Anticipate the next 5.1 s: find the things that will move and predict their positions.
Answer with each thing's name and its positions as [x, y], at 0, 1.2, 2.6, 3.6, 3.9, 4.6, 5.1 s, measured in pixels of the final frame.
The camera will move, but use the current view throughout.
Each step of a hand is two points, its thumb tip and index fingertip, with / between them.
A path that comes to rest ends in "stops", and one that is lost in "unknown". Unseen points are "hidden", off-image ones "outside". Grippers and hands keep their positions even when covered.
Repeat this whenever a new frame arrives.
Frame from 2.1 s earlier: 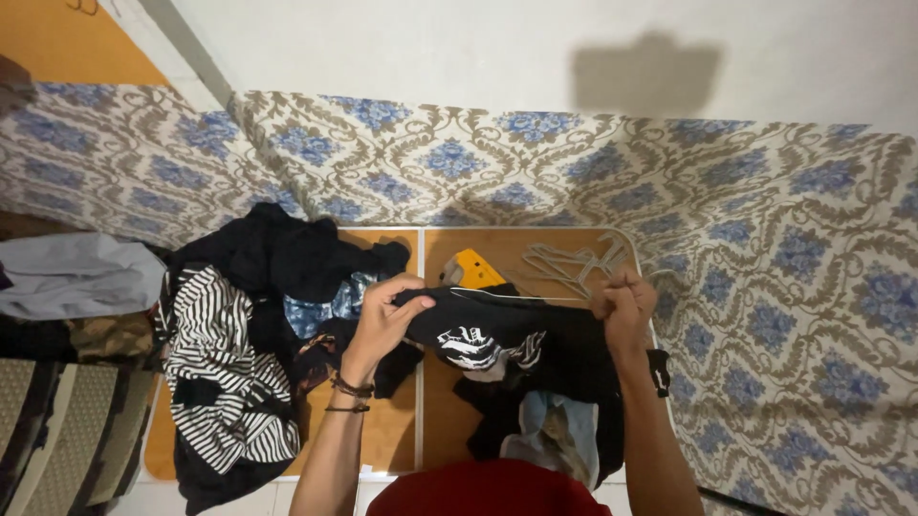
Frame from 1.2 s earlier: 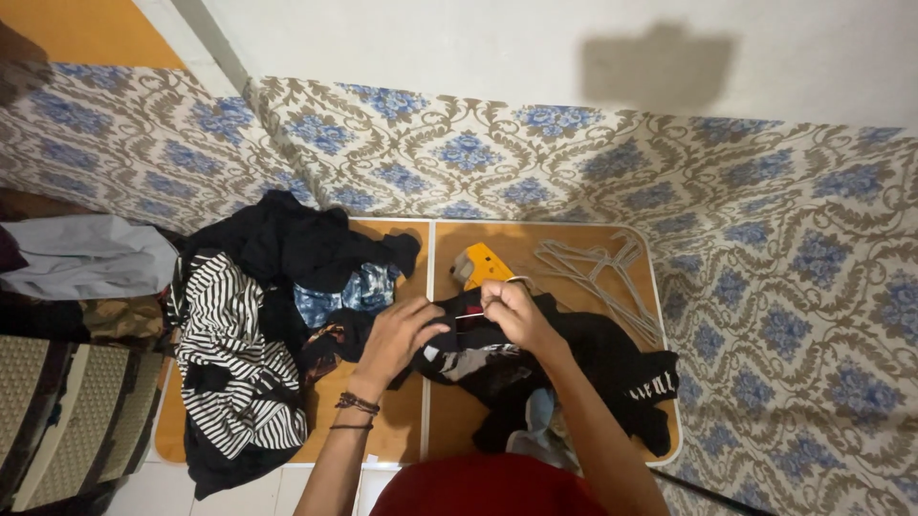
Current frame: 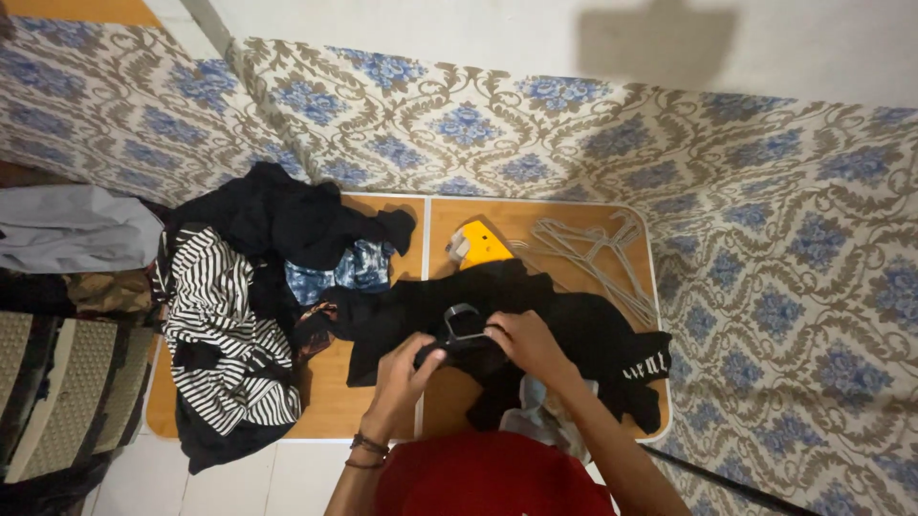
thin wire hanger: [465, 333] [466, 333] [480, 339] [472, 337] [457, 326] [452, 308] [460, 308]
left hand: [446, 355]/[434, 343] [426, 371]/[435, 339] [434, 354]/[443, 337] [442, 350]/[443, 337] [460, 325]/[430, 330] [448, 308]/[449, 320] [457, 310]/[448, 322]
right hand: [490, 332]/[491, 330] [494, 318]/[507, 307] [481, 364]/[474, 348] [449, 356]/[442, 350] [477, 379]/[474, 370] [488, 320]/[483, 319] [484, 320]/[482, 320]

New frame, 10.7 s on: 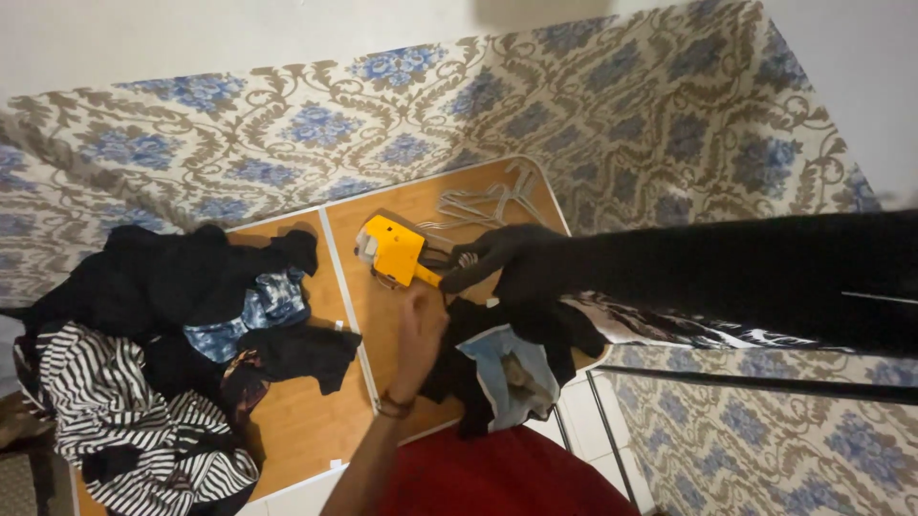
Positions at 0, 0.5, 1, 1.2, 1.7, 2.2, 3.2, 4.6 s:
black T-shirt with white gothic lettering: hidden [677, 253] [534, 318] [516, 318] [501, 346] [506, 367] [512, 362] [524, 358]
thin wire hanger: hidden [834, 170] [564, 227] [556, 227] [511, 281] [549, 326] [491, 295] [505, 286]
left hand: [446, 314]/[424, 290] [560, 395]/[569, 384] [517, 389]/[528, 397] [491, 379]/[504, 387] [462, 380]/[469, 385] [455, 343]/[456, 327] [456, 357]/[448, 330] [464, 328]/[457, 305]

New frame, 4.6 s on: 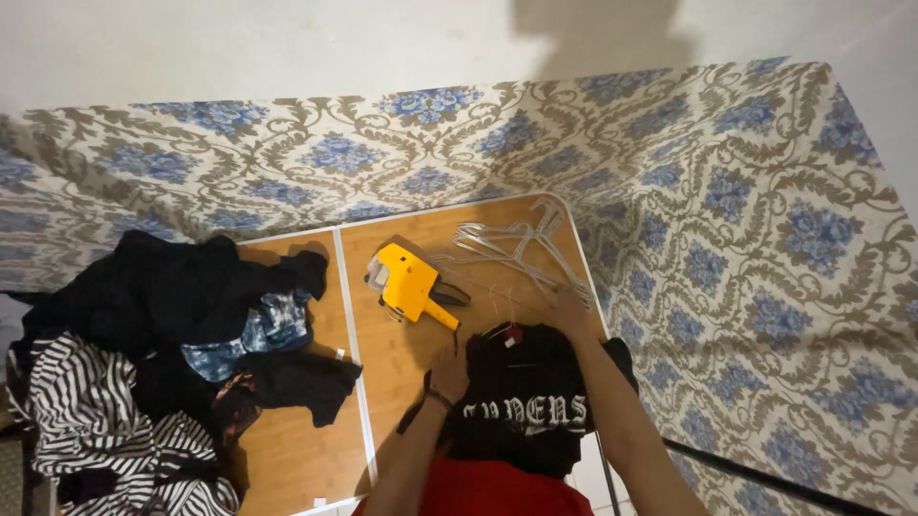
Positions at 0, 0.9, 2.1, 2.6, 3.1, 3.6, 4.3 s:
left hand: [464, 367]/[460, 342] [460, 368]/[458, 343] [449, 354]/[450, 345] [432, 342]/[421, 330] [436, 340]/[428, 331] [524, 335]/[502, 313] [528, 315]/[529, 310]
right hand: [539, 303]/[551, 292] [536, 283]/[543, 277] [547, 292]/[548, 284] [560, 291]/[556, 279] [569, 282]/[564, 270] [573, 288]/[567, 277] [564, 297]/[558, 289]

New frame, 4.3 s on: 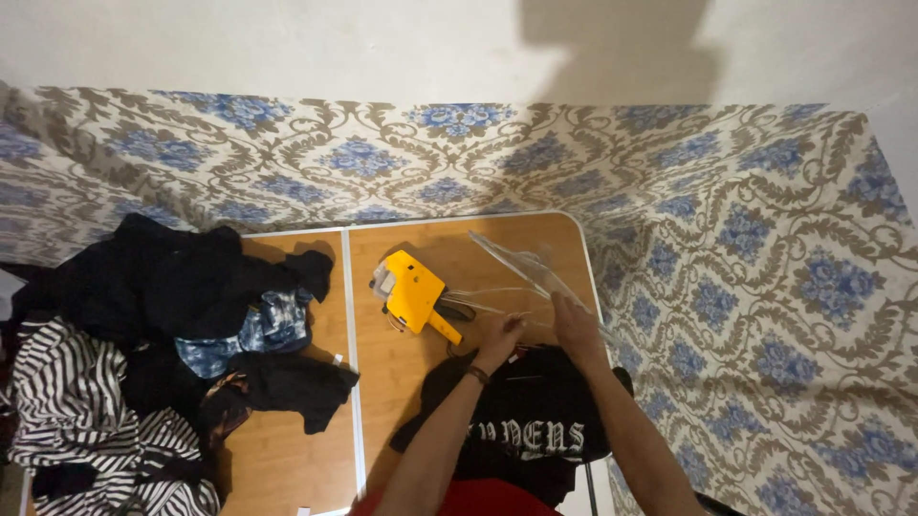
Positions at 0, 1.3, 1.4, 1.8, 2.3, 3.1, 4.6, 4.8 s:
bunch of white hangers: [534, 280] [420, 270] [409, 272] [383, 279] [388, 326] [348, 327] [411, 290] [438, 272]
left hand: [524, 323]/[526, 318] [351, 294]/[351, 270] [355, 291]/[347, 269] [331, 325]/[363, 332] [290, 360]/[322, 382] [317, 324]/[355, 316] [383, 297]/[395, 288] [425, 304]/[403, 297]
right hand: [562, 308]/[556, 299] [460, 283]/[457, 276] [448, 284]/[446, 276] [421, 310]/[420, 307] [410, 330]/[403, 335] [379, 374]/[378, 369] [425, 280]/[432, 280] [443, 273]/[449, 270]

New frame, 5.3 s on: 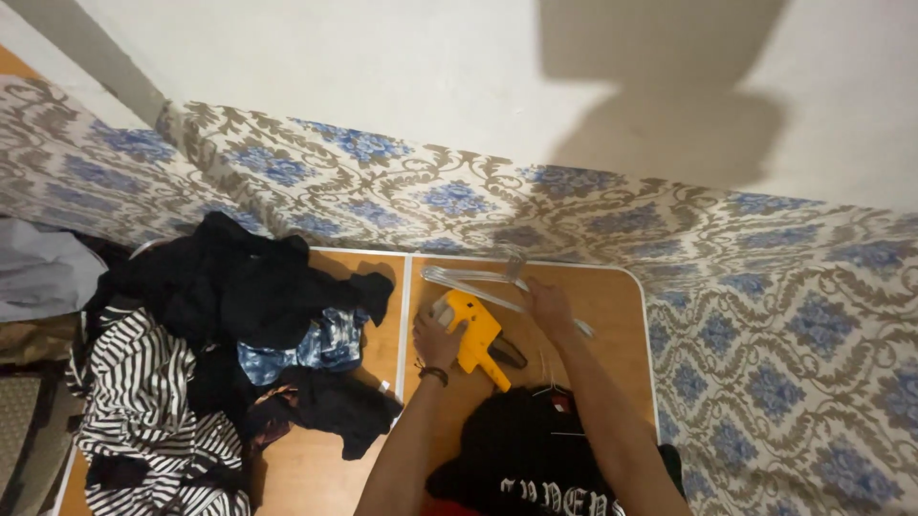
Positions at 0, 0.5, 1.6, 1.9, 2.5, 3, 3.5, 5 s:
bunch of white hangers: [509, 291] [483, 280] [487, 302] [490, 310] [490, 329] [481, 373] stops
yellow price label gun: [470, 330] [464, 334] [442, 350] [444, 352] [442, 346] [434, 334] stops
dark T-shirt with colorful print: [326, 409] [326, 409] [326, 409] [326, 409] [326, 409] [326, 409] [316, 413] [326, 428]
left hand: [467, 321]/[420, 303] [459, 337]/[426, 320] [435, 354]/[402, 334] [437, 354]/[399, 333] [431, 350]/[393, 332] [423, 400]/[395, 373] [371, 411]/[372, 384] [251, 405]/[255, 388]
right hand: [522, 290]/[527, 282] [503, 282]/[505, 267] [576, 307]/[581, 288] [581, 332]/[587, 313] [499, 336]/[508, 317] [490, 372]/[499, 352] [481, 420]/[506, 397] [461, 304]/[454, 292]

